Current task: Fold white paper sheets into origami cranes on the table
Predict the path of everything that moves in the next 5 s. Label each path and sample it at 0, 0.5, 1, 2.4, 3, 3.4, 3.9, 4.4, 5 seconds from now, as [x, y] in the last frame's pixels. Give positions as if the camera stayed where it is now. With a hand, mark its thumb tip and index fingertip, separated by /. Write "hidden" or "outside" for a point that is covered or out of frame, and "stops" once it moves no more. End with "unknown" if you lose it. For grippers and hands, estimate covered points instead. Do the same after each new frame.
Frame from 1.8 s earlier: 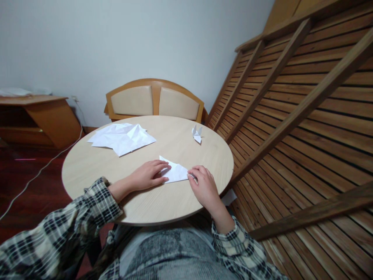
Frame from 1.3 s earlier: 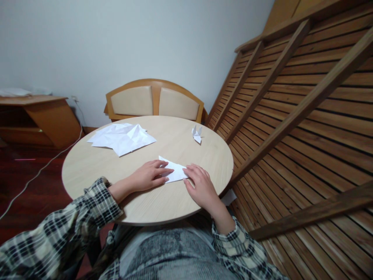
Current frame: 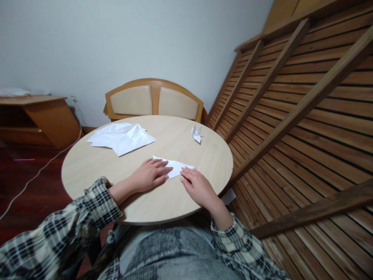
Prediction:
folded white origami paper: [173, 168] [173, 168] [173, 168] [173, 168] [174, 168] [174, 167] [174, 166] [165, 145] [157, 137]
left hand: [168, 177]/[173, 169] [168, 177]/[173, 169] [169, 179]/[173, 169] [168, 179]/[173, 169] [167, 178]/[173, 169] [167, 179]/[173, 168] [167, 177]/[171, 164] [161, 152]/[158, 141] [164, 143]/[156, 131]
right hand: [181, 179]/[177, 173] [187, 175]/[187, 168] [176, 188]/[175, 164] [176, 182]/[181, 168] [185, 175]/[187, 165] [180, 164]/[184, 168] [176, 164]/[176, 162] [171, 148]/[171, 146] [165, 150]/[163, 147]

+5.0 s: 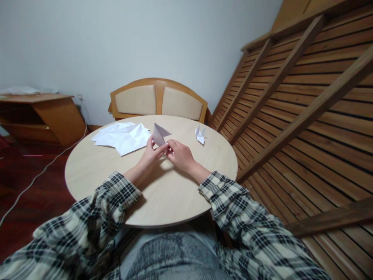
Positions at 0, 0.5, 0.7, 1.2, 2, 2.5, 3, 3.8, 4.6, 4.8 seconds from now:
folded white origami paper: [160, 138] [162, 140] [163, 146] [165, 147] [165, 146] [168, 147] [169, 149] [168, 152] [169, 149] [170, 149]
left hand: [168, 144]/[160, 132] [170, 144]/[167, 142] [168, 142]/[165, 143] [169, 143]/[165, 142] [165, 140]/[164, 141] [170, 146]/[167, 136] [171, 151]/[168, 137] [165, 149]/[165, 145] [165, 156]/[170, 141] [163, 153]/[170, 143]
right hand: [168, 152]/[166, 149] [164, 154]/[164, 151] [163, 152]/[166, 152] [164, 151]/[169, 152] [168, 147]/[171, 146] [172, 146]/[174, 132] [172, 148]/[170, 142] [175, 147]/[167, 141] [180, 145]/[170, 142] [181, 144]/[172, 142]

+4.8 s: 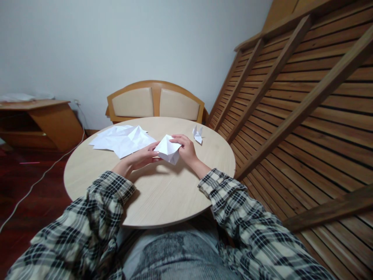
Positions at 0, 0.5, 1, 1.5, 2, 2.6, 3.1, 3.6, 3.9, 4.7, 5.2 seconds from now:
folded white origami paper: [168, 149] [163, 158] [159, 154] [160, 157] [160, 156] [163, 147] [163, 145] [163, 145] [162, 144] [162, 143] [163, 141]
left hand: [161, 153]/[167, 143] [160, 145]/[156, 151] [154, 141]/[153, 146] [155, 142]/[154, 146] [154, 141]/[155, 147] [155, 142]/[154, 149] [159, 143]/[156, 153] [161, 145]/[160, 149] [165, 152]/[163, 152] [164, 150]/[161, 152] [166, 155]/[164, 158]
right hand: [178, 144]/[169, 142] [172, 151]/[163, 151] [173, 144]/[165, 141] [165, 147]/[166, 151] [166, 149]/[167, 151] [171, 142]/[171, 144] [171, 140]/[172, 143] [172, 138]/[173, 143] [172, 138]/[173, 143] [167, 145]/[167, 149] [169, 142]/[172, 148]

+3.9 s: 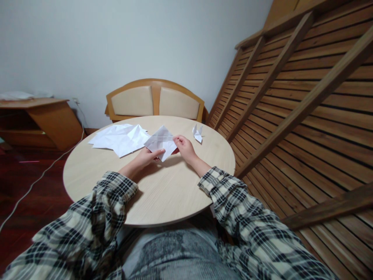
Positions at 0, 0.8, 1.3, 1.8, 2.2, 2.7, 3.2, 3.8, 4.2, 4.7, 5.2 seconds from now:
folded white origami paper: [162, 143] [161, 141] [163, 140] [165, 141] [165, 136] [163, 137] [158, 137] [158, 138] [159, 139] [163, 141] [165, 142]
left hand: [165, 151]/[163, 151] [163, 149]/[161, 151] [166, 154]/[164, 157] [166, 155]/[162, 162] [160, 144]/[158, 152] [160, 144]/[157, 150] [157, 143]/[156, 144] [157, 143]/[155, 145] [157, 144]/[155, 147] [160, 145]/[159, 147] [163, 152]/[163, 151]
right hand: [172, 137]/[172, 142] [166, 144]/[167, 148] [169, 141]/[171, 147] [174, 137]/[174, 142] [174, 137]/[174, 142] [171, 139]/[173, 145] [170, 141]/[171, 146] [171, 146]/[169, 135] [170, 147]/[167, 143] [170, 142]/[170, 144] [172, 139]/[174, 142]

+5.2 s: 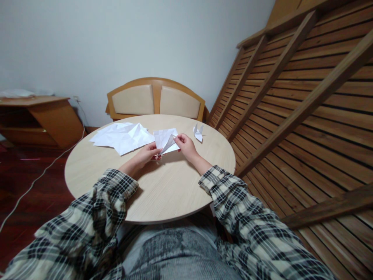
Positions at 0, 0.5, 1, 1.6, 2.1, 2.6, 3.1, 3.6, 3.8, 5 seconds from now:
right hand: [173, 138]/[175, 141] [175, 137]/[177, 139] [172, 139]/[177, 140] [167, 146]/[177, 128] [166, 149]/[171, 140] [168, 145]/[170, 142] [168, 143]/[170, 143] [173, 136]/[172, 144] [172, 137]/[172, 144] [176, 134]/[179, 143]

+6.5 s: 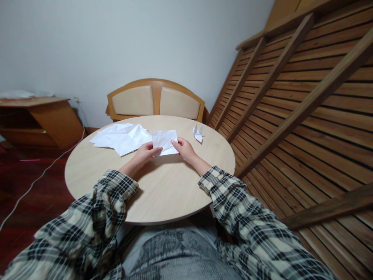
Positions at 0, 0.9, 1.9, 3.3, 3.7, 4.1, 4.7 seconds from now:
folded white origami paper: [165, 143] [166, 146] [168, 150] [165, 154] [163, 155] [165, 153] [169, 147]
left hand: [163, 149]/[159, 150] [154, 137]/[160, 142] [165, 147]/[163, 148] [164, 148]/[164, 149] [163, 146]/[159, 153] [163, 146]/[161, 153] [166, 151]/[159, 157]
right hand: [171, 141]/[173, 146] [170, 142]/[171, 144] [167, 146]/[171, 142] [165, 147]/[167, 148] [164, 150]/[167, 149] [166, 146]/[168, 146] [173, 140]/[174, 141]

